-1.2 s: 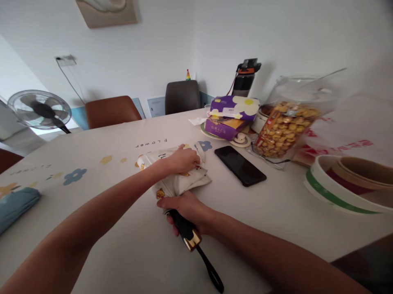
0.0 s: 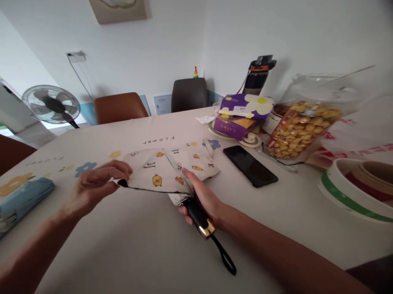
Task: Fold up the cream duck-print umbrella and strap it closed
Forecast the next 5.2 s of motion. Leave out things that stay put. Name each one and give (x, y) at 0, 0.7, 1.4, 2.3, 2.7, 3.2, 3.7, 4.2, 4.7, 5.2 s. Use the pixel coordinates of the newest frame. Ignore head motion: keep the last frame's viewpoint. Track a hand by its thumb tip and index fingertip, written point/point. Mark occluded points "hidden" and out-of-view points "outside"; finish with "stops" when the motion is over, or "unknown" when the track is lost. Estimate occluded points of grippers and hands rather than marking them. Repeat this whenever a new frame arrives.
cream duck-print umbrella: (177, 176) (175, 176) (175, 179) (181, 167) (178, 168) (165, 143) (161, 149) (166, 153) (155, 148) (149, 149)
left hand: (124, 181)/(128, 184) (113, 193)/(117, 199) (152, 163)/(148, 161) (173, 141)/(180, 142) (169, 143)/(178, 146) (135, 139)/(138, 141) (139, 143)/(134, 140) (183, 140)/(190, 140) (131, 133)/(136, 129) (116, 154)/(122, 156)
right hand: (182, 170)/(176, 193) (171, 191)/(179, 197) (175, 201)/(179, 202) (175, 192)/(179, 195) (172, 193)/(174, 196) (159, 159)/(163, 162) (154, 161)/(154, 167) (155, 158)/(155, 166) (153, 157)/(154, 164) (157, 149)/(156, 166)

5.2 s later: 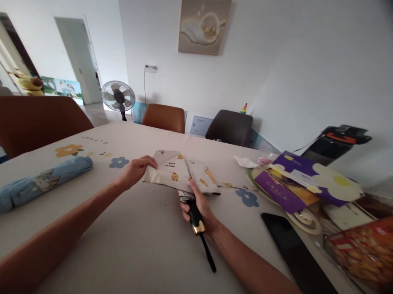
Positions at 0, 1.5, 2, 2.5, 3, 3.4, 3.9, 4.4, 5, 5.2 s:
cream duck-print umbrella: (183, 176) (188, 179) (184, 181) (181, 178) (190, 173) (183, 179) (190, 181) (195, 181) (198, 183) (194, 179)
left hand: (151, 166)/(155, 171) (186, 172)/(183, 160) (183, 165)/(187, 167) (180, 163)/(184, 163) (178, 164)/(183, 169) (184, 172)/(186, 172) (185, 173)/(182, 170) (217, 184)/(230, 189) (203, 163)/(206, 164) (166, 167)/(168, 160)
right hand: (190, 180)/(182, 197) (179, 188)/(179, 201) (178, 191)/(177, 212) (176, 192)/(173, 203) (189, 182)/(182, 195) (177, 191)/(176, 204) (176, 194)/(175, 203) (183, 189)/(180, 195) (181, 189)/(180, 195) (178, 191)/(177, 196)

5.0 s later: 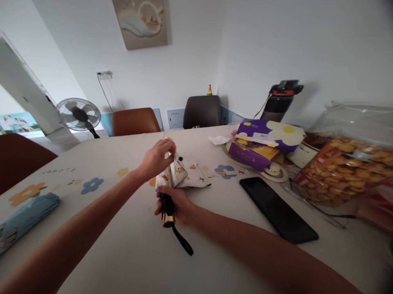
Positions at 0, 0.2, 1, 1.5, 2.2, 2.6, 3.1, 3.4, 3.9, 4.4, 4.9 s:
cream duck-print umbrella: (172, 176) (169, 174) (166, 173) (165, 174) (171, 171) (170, 171) (165, 172) (163, 172) (165, 172) (171, 171) (173, 171)
left hand: (171, 156)/(174, 156) (137, 173)/(136, 166) (129, 187)/(130, 187) (154, 162)/(154, 153) (168, 162)/(168, 166) (167, 161)/(169, 163) (165, 163)/(167, 162) (162, 162)/(163, 162) (164, 163)/(167, 163) (149, 169)/(150, 165) (191, 162)/(199, 158)
right hand: (158, 188)/(158, 194) (157, 191)/(157, 196) (162, 186)/(166, 195) (161, 190)/(163, 197) (163, 186)/(165, 195) (161, 188)/(163, 197) (157, 191)/(159, 200) (156, 187)/(155, 190) (158, 189)/(160, 196) (164, 181)/(161, 192) (165, 180)/(164, 188)

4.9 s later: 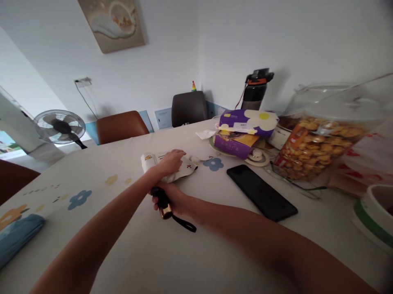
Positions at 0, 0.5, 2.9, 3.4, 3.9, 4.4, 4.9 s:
cream duck-print umbrella: (161, 171) (165, 169) (148, 178) (140, 182) (150, 184) (156, 184) (156, 178)
left hand: (179, 160)/(186, 154) (168, 145)/(169, 143) (142, 169)/(143, 173) (132, 168)/(141, 166) (135, 169)/(146, 171) (160, 169)/(163, 163) (184, 174)/(188, 174)

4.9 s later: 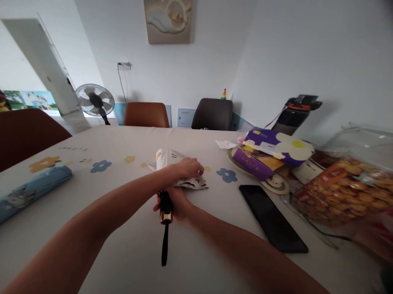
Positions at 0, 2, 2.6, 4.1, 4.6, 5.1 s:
cream duck-print umbrella: (172, 170) (166, 170) (159, 169) (170, 173) (163, 172) (166, 165)
left hand: (197, 175)/(201, 176) (161, 155)/(159, 150) (156, 153)/(162, 153) (187, 153)/(190, 153) (133, 166)/(135, 161) (124, 170)/(128, 168)
right hand: (159, 183)/(159, 190) (157, 185)/(157, 194) (155, 183)/(152, 192) (162, 176)/(158, 188) (159, 179)/(158, 187) unknown

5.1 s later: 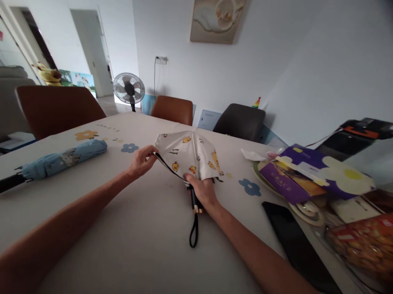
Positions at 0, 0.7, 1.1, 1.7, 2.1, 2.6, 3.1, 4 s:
cream duck-print umbrella: (193, 162) (189, 164) (188, 163) (185, 168) (193, 173) (188, 167) (193, 185) hidden
left hand: (154, 157)/(158, 156) (188, 153)/(183, 147) (188, 148)/(194, 152) (187, 155)/(189, 160) (192, 158)/(197, 147) (219, 179)/(220, 180) (212, 162)/(217, 162) unknown

